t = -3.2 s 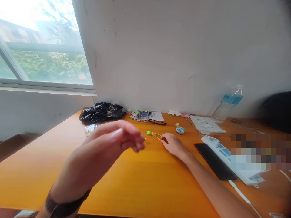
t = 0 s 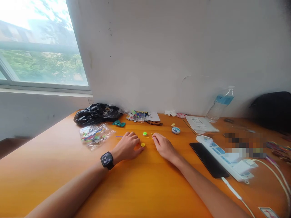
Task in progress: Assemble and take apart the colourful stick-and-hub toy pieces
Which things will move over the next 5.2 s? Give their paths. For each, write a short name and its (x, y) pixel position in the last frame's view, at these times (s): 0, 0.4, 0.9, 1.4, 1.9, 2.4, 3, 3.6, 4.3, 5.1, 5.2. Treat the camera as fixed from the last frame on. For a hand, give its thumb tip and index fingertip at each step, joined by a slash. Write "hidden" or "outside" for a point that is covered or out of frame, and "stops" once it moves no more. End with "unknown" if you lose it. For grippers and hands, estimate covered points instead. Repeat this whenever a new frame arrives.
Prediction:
yellow toy stick: (151, 137) (154, 131) (146, 135) (144, 137) (144, 137) (145, 137) (146, 136) (151, 134) (148, 141) (146, 138) (145, 140)
left hand: (144, 148)/(138, 148) (143, 135)/(139, 135) (142, 133)/(134, 135) (144, 135)/(134, 135) (144, 135)/(134, 136) (145, 135)/(134, 137) (148, 138)/(137, 138) (144, 134)/(136, 135) (149, 140)/(148, 140) (140, 138)/(137, 140) (139, 139)/(137, 140)
right hand: (154, 138)/(153, 141) (154, 133)/(154, 135) (152, 139)/(147, 135) (146, 145)/(143, 139) (147, 145)/(143, 139) (148, 146)/(143, 139) (150, 143)/(145, 137) (152, 138)/(153, 143) (147, 141)/(147, 146) (150, 139)/(150, 140) (149, 141)/(149, 141)

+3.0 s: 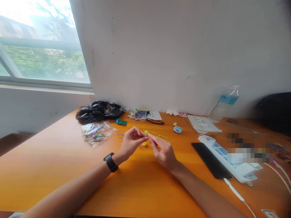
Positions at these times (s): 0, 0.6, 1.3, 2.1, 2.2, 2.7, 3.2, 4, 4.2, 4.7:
yellow toy stick: (148, 135) (153, 133) (149, 140) (147, 137) (146, 139) (146, 141) (147, 142) (148, 147) (148, 145) (145, 148)
left hand: (150, 137)/(139, 136) (146, 133)/(138, 134) (151, 139)/(150, 138) (142, 137)/(139, 139) (140, 138)/(139, 138) (139, 139)/(140, 140) (146, 146)/(147, 142) (147, 150)/(144, 153) (148, 152)/(144, 153) (134, 132)/(136, 133)
right hand: (152, 142)/(147, 135) (154, 137)/(155, 142) (149, 139)/(149, 145) (151, 138)/(152, 138) (151, 139)/(151, 140) (152, 140)/(151, 140) (150, 142)/(149, 141) (151, 145)/(150, 147) (150, 144)/(150, 147) (156, 136)/(153, 141)

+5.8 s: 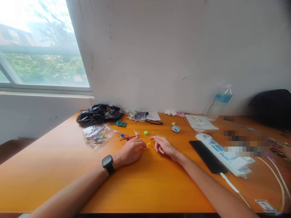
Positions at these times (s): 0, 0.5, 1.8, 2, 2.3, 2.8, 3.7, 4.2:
green toy stick: (157, 134) (157, 134) (157, 134) (157, 137) (158, 135) (153, 131) (150, 134) (151, 136)
left hand: (143, 149)/(148, 150) (142, 148)/(146, 148) (144, 147)/(147, 142) (145, 147)/(147, 141) (144, 145)/(146, 140) (140, 139)/(142, 138) (141, 142)/(143, 142) (143, 144)/(144, 144)
right hand: (154, 138)/(150, 140) (154, 137)/(150, 140) (161, 137)/(159, 133) (161, 138)/(159, 138) (161, 136)/(160, 138) (158, 136)/(154, 135) (156, 139)/(148, 139) (160, 140)/(153, 140)

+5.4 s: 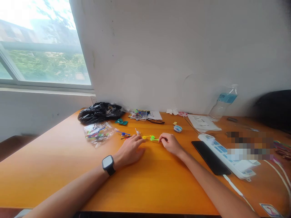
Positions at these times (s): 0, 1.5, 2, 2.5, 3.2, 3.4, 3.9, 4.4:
green toy hub: (152, 138) (143, 147) (147, 148) stops
green toy stick: (155, 139) (146, 146) (147, 147) (146, 148) stops
left hand: (143, 149)/(148, 144) (146, 149)/(150, 146) (147, 149)/(148, 149) (147, 150)/(148, 151) (146, 152)/(145, 152) (146, 153)/(145, 152) (141, 137)/(141, 137) (132, 131)/(130, 129)
right hand: (163, 139)/(160, 143) (148, 147)/(147, 147) (149, 148)/(148, 148) (149, 148)/(148, 149) (149, 147)/(148, 148) (149, 148)/(148, 148) (160, 132)/(154, 140) (160, 132)/(159, 136)

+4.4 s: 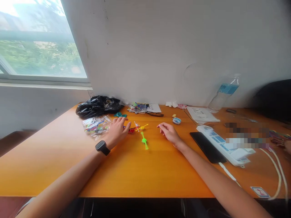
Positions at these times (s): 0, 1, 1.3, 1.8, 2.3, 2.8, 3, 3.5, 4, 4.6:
yellow toy hub: (142, 128) (142, 127) (144, 129) (146, 131) (147, 134) (149, 138) (149, 138) (150, 141) (152, 142) hidden
yellow toy stick: (142, 127) (140, 128) (143, 130) (146, 133) (150, 137) (150, 138) (152, 138) (153, 141) (155, 143) hidden
white stick-and-hub toy: (136, 125) hidden hidden (146, 127) (149, 133) (153, 130) (155, 129) (149, 132) (148, 137) (147, 137)
red stick-and-hub toy: (132, 131) (136, 129) (132, 130) (138, 132) (138, 134) (139, 137) (140, 137) (144, 139) (148, 141) (142, 140)
black stick-and-hub toy: hidden (132, 126) (134, 128) (136, 130) (139, 132) (141, 135) (141, 136) (140, 138) stops
left hand: (131, 123)/(129, 122) (137, 126)/(136, 127) (140, 131)/(138, 129) (145, 144)/(145, 129) (145, 142)/(146, 134) (145, 141)/(148, 134) (144, 138)/(148, 135) (147, 144)/(150, 137) (148, 147)/(147, 138) (147, 145)/(144, 139)
right hand: (159, 124)/(158, 128) (145, 126)/(141, 124) (137, 121)/(137, 127) (147, 126)/(146, 124) (151, 132)/(151, 133) (157, 134)/(156, 137) (157, 132)/(157, 135) (151, 134)/(149, 132) (148, 144)/(145, 136) (150, 140)/(146, 138)

